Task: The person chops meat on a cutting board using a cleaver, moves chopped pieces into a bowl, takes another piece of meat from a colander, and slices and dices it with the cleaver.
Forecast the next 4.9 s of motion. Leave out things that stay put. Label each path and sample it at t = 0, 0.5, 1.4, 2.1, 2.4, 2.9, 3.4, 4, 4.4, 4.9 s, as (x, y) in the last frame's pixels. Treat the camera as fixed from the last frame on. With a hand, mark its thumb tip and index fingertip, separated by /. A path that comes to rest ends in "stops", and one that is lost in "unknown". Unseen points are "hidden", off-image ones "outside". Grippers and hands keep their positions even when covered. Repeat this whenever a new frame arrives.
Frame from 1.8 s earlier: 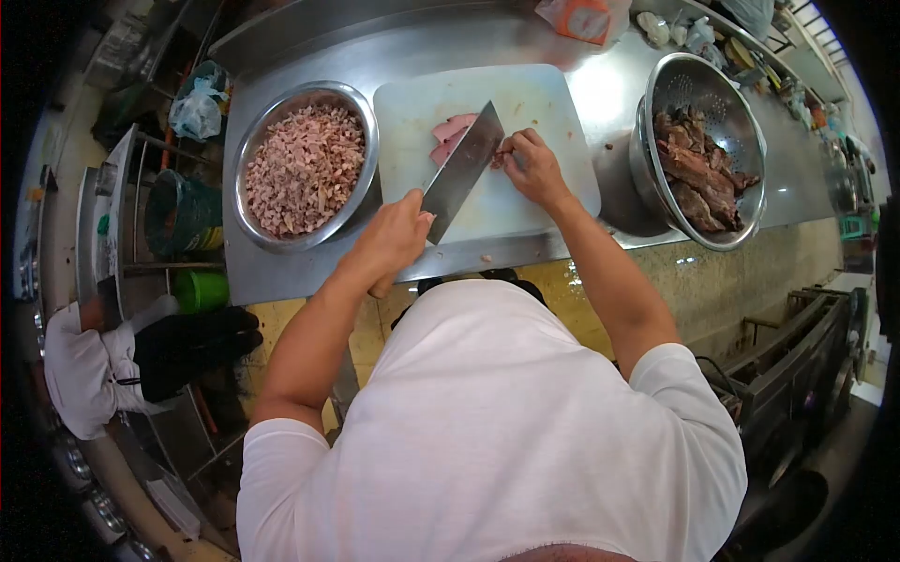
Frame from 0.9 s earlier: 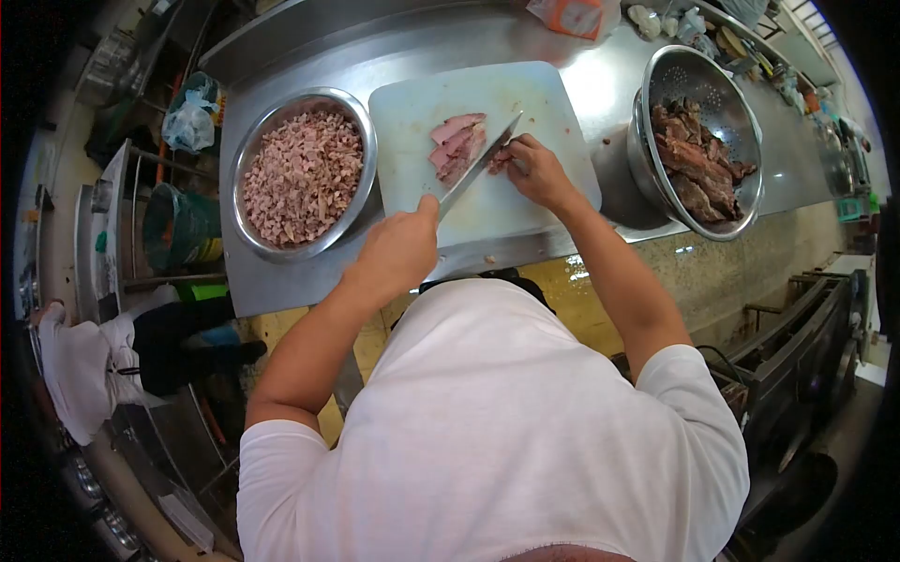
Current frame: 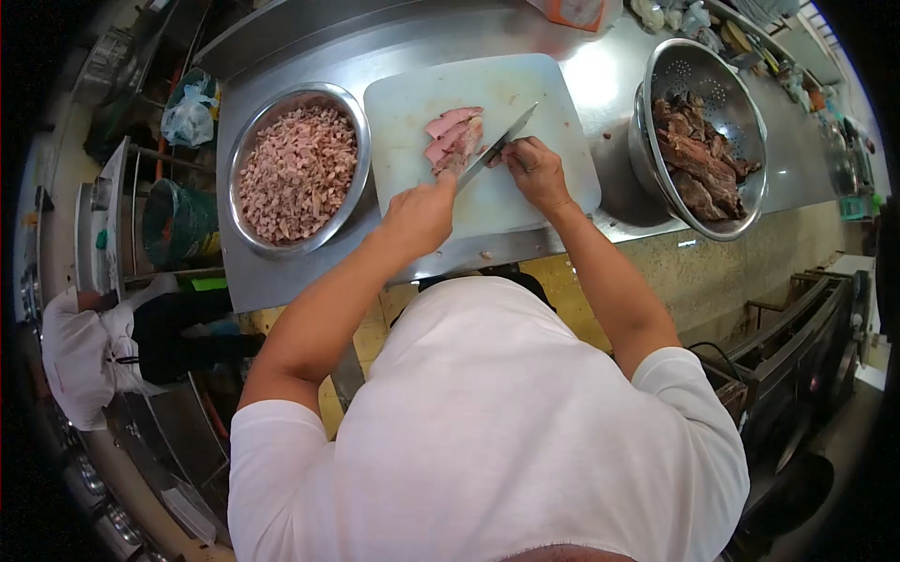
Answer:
steel cleaver with wooden handle: (488, 156) (458, 156) (452, 172) (512, 168) (521, 156) (530, 159) (495, 143) (470, 170) (463, 174) (496, 154)
bunch of reddish-brown meat pieces: (499, 156) (499, 154) (505, 169) (503, 170) (503, 170) (512, 171) (515, 170) (489, 173) (494, 170) (496, 169)
left hand: (438, 204)/(437, 191) (423, 201)/(412, 197) (422, 221)/(411, 217) (456, 231)/(454, 220) (477, 207)/(470, 199) (494, 205)/(481, 199) (467, 194)/(448, 202) (439, 226)/(430, 221) (447, 236)/(437, 230) (458, 218)/(456, 206)
right hand: (507, 156)/(507, 153) (506, 154)/(502, 147) (532, 155)/(534, 143) (525, 180)/(524, 170) (525, 180)/(523, 171) (535, 177)/(534, 169) (527, 181)/(521, 146) (484, 182)/(496, 137) (493, 191)/(494, 155) (500, 183)/(496, 158)

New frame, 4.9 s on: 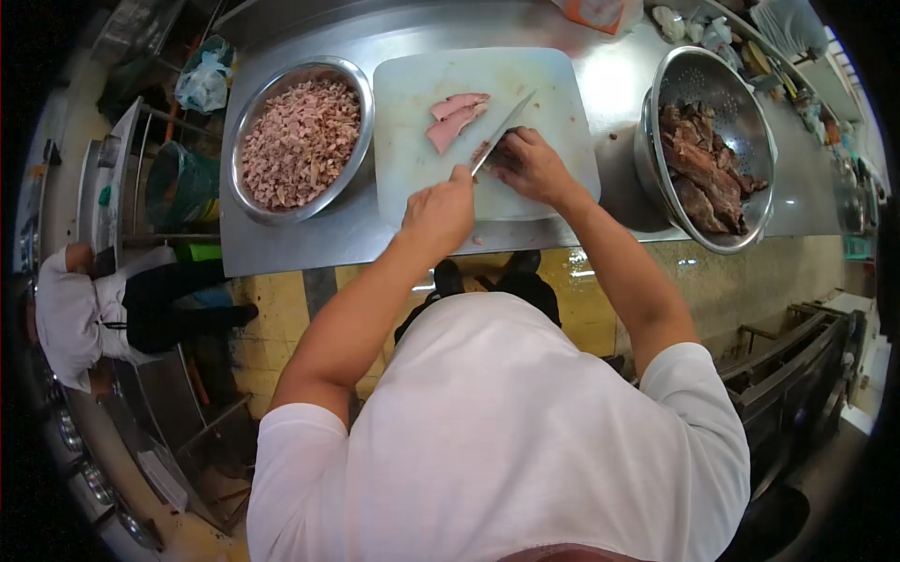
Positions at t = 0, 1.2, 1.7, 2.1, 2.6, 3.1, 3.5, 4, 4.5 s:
steel cleaver with wooden handle: (496, 139) (502, 148) (511, 127) (510, 136) (518, 143) (530, 143) (529, 158) (541, 147) (538, 161)
left hand: (452, 199)/(451, 187) (454, 205)/(455, 190) (463, 186)/(461, 175) (454, 200)/(455, 184) (465, 205)/(467, 185) (473, 204)/(475, 188) (476, 213)/(477, 196) (485, 203)/(487, 184) (487, 214)/(486, 201)
right hand: (498, 170)/(497, 145) (502, 170)/(506, 148) (502, 174)/(506, 149) (509, 171)/(511, 151) (510, 171)/(516, 154) (517, 176)/(524, 160) (519, 179)/(528, 165) (526, 182)/(532, 174) (531, 183)/(533, 172)

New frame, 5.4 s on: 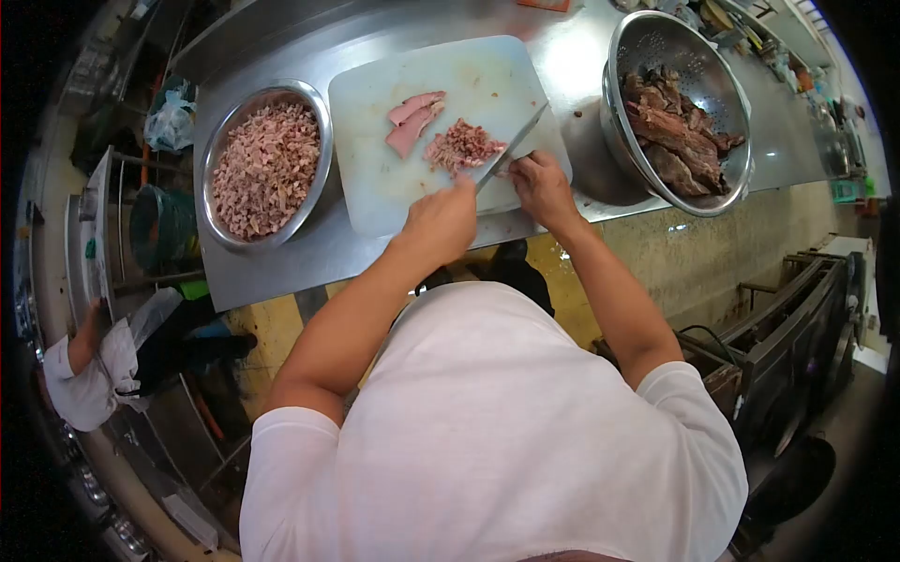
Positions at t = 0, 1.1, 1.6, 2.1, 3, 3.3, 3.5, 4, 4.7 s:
steel cleaver with wooden handle: (506, 152) (522, 163) (514, 154) (491, 141) (473, 144) (427, 160) (407, 181) (384, 178) (200, 233)
bunch of reddish-brown meat pieces: (464, 148) (464, 148) (464, 148) (464, 148) (464, 148) (460, 154) (451, 156) (345, 152) hidden
bunch of pink meat slices: (412, 121) (412, 121) (412, 121) (412, 121) (412, 121) (412, 121) (412, 121) (396, 131) (380, 142)
left hand: (456, 208)/(455, 192) (472, 218)/(467, 209) (474, 203)/(460, 197) (448, 198)/(442, 187) (437, 196)/(427, 194) (398, 220)/(389, 218) (395, 227)/(396, 232) (392, 206)/(389, 213) (224, 269)/(229, 269)
right hand: (514, 175)/(511, 167) (526, 175)/(528, 173) (528, 177)/(527, 170) (507, 154)/(505, 150) (504, 164)/(511, 144) (455, 191)/(487, 112) (439, 181)/(462, 115) (366, 131)/(369, 110) (383, 128)/(374, 128)

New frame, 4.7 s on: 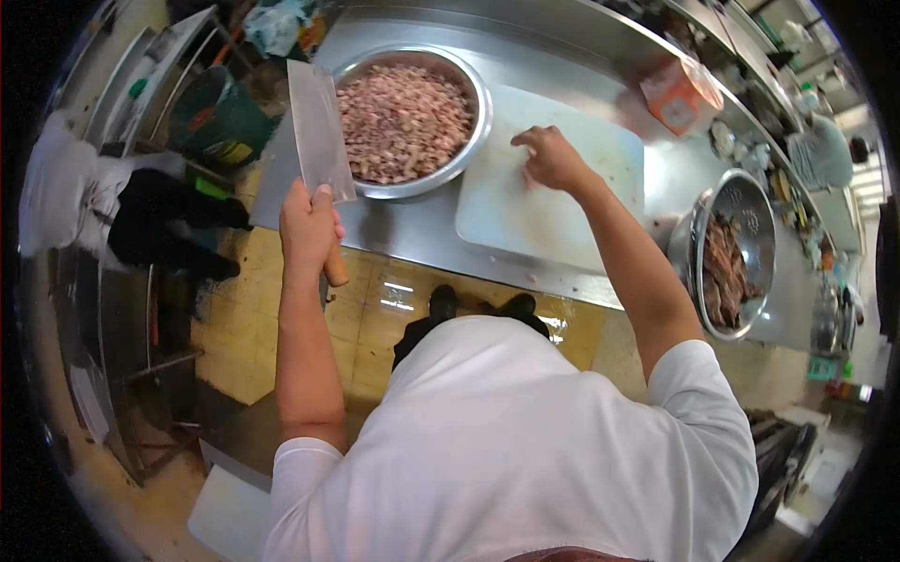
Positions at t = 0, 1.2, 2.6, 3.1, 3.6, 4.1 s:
steel cleaver with wooden handle: (321, 135) (588, 191) (508, 135) (572, 202) (599, 217) (616, 210)
bunch of pink meat slices: (532, 167) (569, 206) (575, 198) (590, 222) stops
left hand: (325, 186)/(327, 189) (540, 224)/(540, 216) (493, 183)/(490, 181) (540, 236)/(526, 236) (554, 252)/(545, 245) (570, 242)/(564, 232)
right hand: (530, 155)/(521, 150) (575, 214)/(581, 204) (532, 166)/(522, 156) (605, 222)/(608, 198) (604, 229)/(604, 220) (609, 229)/(609, 222)

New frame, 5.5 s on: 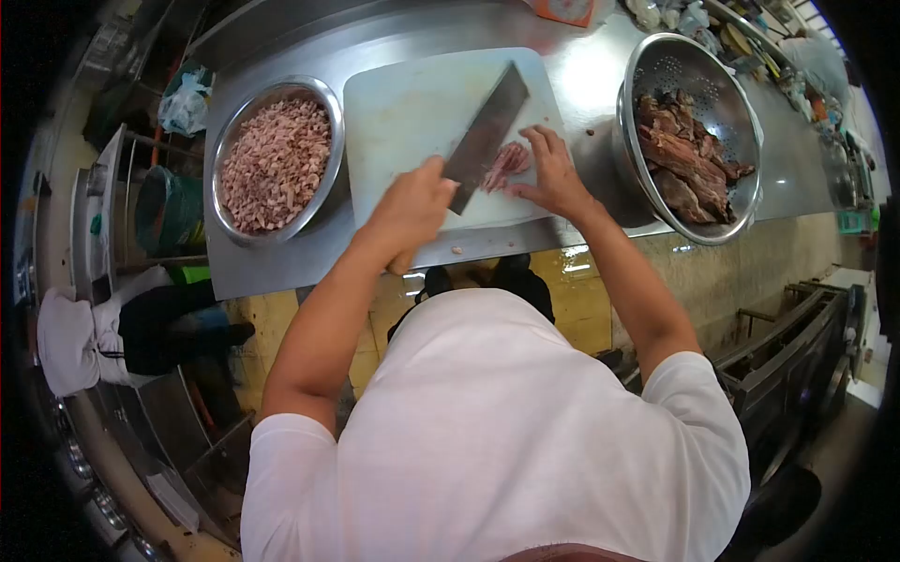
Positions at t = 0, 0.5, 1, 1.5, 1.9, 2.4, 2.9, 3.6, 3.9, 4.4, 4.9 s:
steel cleaver with wooden handle: (484, 140) (365, 150) (431, 137) (454, 134) (461, 125) (460, 136) (472, 124) (473, 135) (475, 135) (483, 120) (487, 130)
bunch of pink meat slices: (505, 166) (448, 150) (462, 154) (459, 158) (459, 159) (462, 157) (461, 156) (462, 151) stops
left hand: (449, 183)/(437, 186) (366, 209)/(355, 211) (418, 206)/(409, 202) (421, 206)/(420, 194) (418, 199)/(418, 186) (424, 212)/(423, 199) (431, 198)/(431, 183) (426, 209)/(426, 196) (426, 207)/(426, 193) (442, 183)/(440, 170) (447, 197)/(442, 181)
right hand: (512, 186)/(520, 136) (446, 164)/(461, 131) (459, 163)/(467, 134) (461, 148)/(464, 139) (465, 149)/(466, 140) (468, 152)/(470, 143) (477, 158)/(473, 148) (478, 157)/(476, 152) (479, 159)/(479, 152) (481, 171)/(482, 155) (487, 180)/(480, 163)

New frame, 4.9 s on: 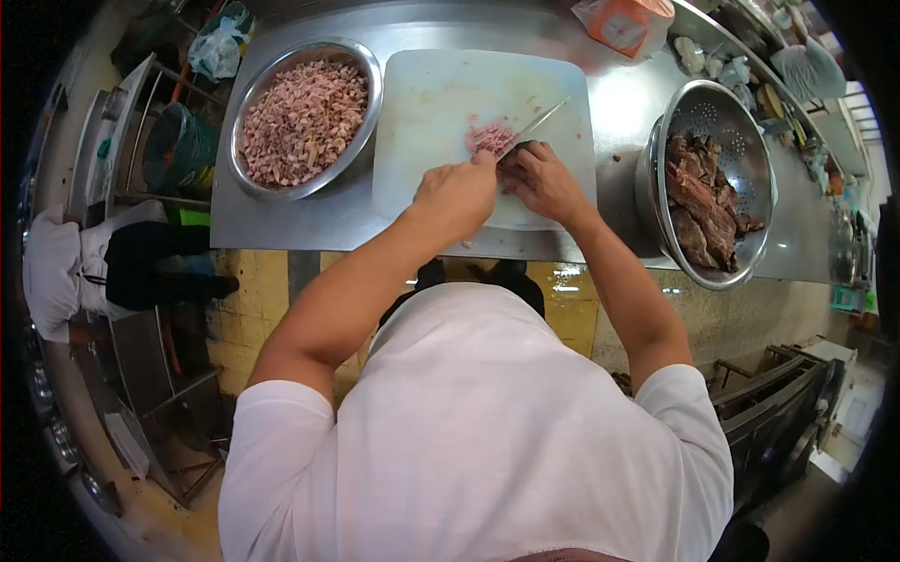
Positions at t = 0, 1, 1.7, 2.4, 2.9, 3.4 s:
steel cleaver with wooden handle: (526, 133) (532, 137) (534, 131) (524, 162) (543, 143) (538, 156)
left hand: (473, 190)/(471, 173) (473, 188)/(477, 173) (478, 177)/(479, 164) (467, 217)/(471, 201) (489, 188)/(490, 174) (473, 208)/(478, 193)

